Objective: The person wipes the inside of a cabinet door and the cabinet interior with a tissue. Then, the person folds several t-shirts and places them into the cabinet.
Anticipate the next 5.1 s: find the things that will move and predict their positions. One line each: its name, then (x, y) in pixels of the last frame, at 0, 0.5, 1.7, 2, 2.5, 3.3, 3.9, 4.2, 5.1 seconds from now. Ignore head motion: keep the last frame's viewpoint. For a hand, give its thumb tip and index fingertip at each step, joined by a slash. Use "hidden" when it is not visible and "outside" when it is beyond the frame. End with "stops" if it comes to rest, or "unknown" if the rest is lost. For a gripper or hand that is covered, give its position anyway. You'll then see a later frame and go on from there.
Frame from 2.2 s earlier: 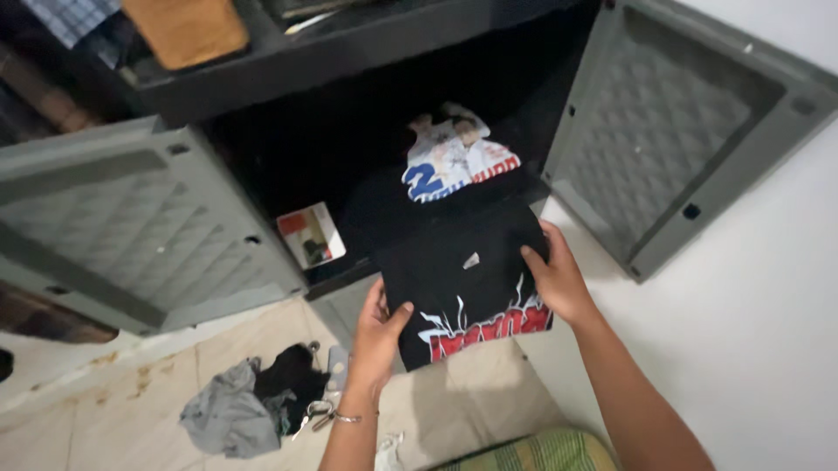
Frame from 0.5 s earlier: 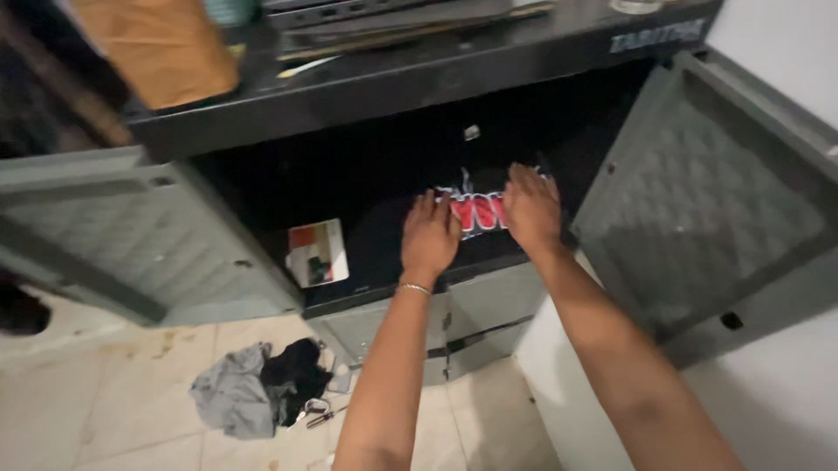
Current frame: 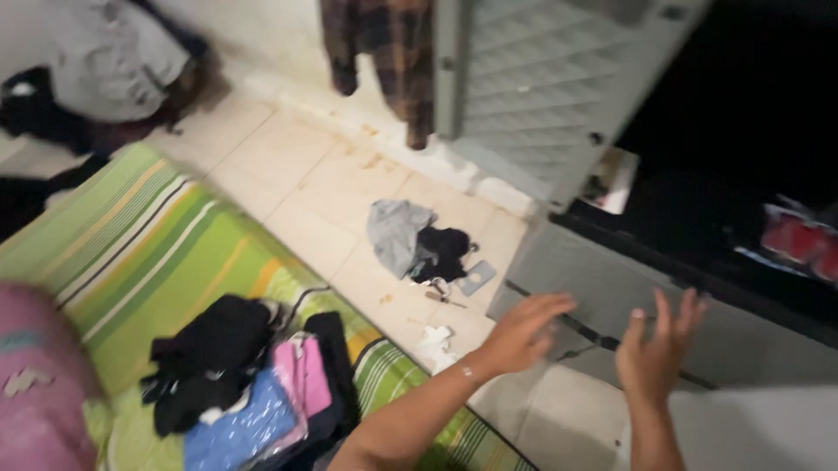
black garment with white stripes: (220, 343) (220, 343) (230, 323) (260, 339) (292, 354) (314, 361) (309, 352) (319, 352) (467, 366)
left hand: (548, 332)/(569, 305) (312, 340)/(309, 316) (210, 347)/(208, 336) (262, 380)/(269, 357) (302, 389)/(300, 367) (261, 345)/(257, 343) (263, 354)/(260, 356) (283, 359)/(294, 353) (410, 321)/(426, 317)
right hand: (636, 314)/(657, 293) (392, 328)/(390, 311) (320, 359)/(315, 352) (321, 343)/(326, 344) (342, 351)/(344, 344) (341, 347)/(348, 333) (320, 337)/(326, 319) (297, 329)/(301, 305) (518, 375)/(527, 363)

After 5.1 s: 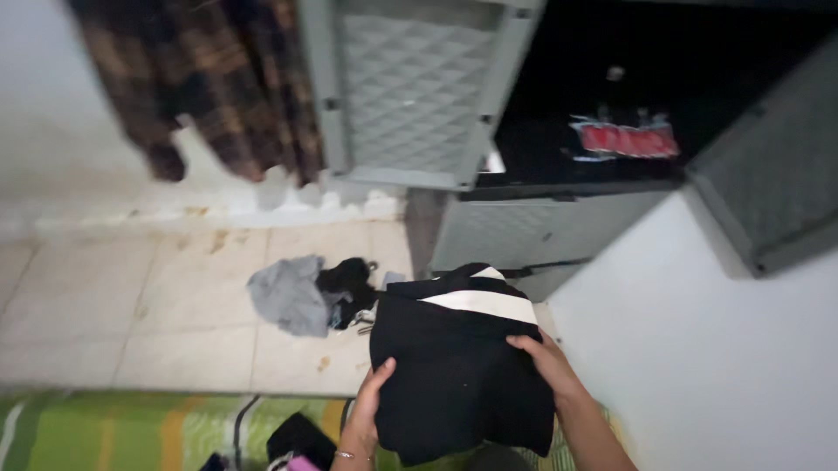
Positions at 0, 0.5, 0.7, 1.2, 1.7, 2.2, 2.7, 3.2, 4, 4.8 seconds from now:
black garment with white stripes: (461, 364) (592, 296) (632, 245) (669, 82) (652, 72) (643, 73) stops
left hand: (391, 362)/(398, 349) (548, 280)/(528, 244) (591, 226)/(567, 194) (635, 53)/(607, 35) (627, 68)/(617, 42) (626, 68)/(619, 40) (648, 102)/(643, 69) (561, 233)/(556, 197) outside outside
right hand: (513, 338)/(507, 324) (661, 283)/(661, 266) (707, 231)/(714, 214) (751, 43)/(778, 18) (697, 61)/(712, 37) (690, 73)/(700, 45) (673, 107)/(683, 77) (568, 220)/(574, 192) (402, 444)/(385, 425) outside

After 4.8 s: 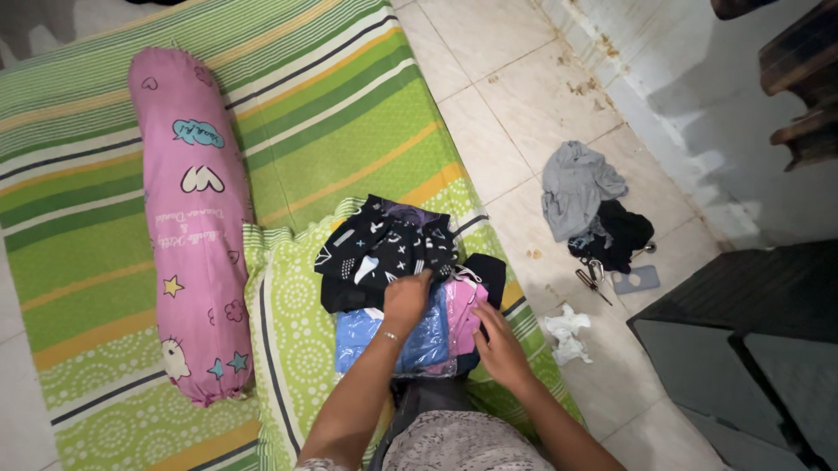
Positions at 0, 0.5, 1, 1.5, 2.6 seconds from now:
black shorts with white geometric print: (389, 253) (418, 297) (430, 305) (444, 326) outside
left hand: (428, 283)/(428, 279) (461, 361)/(464, 333) (387, 275)/(372, 261) (391, 296)/(394, 287) (654, 387)/(663, 342)
right hand: (473, 330)/(473, 310) (464, 316)/(457, 310) (468, 326)/(463, 313) (493, 338)/(489, 324) outside

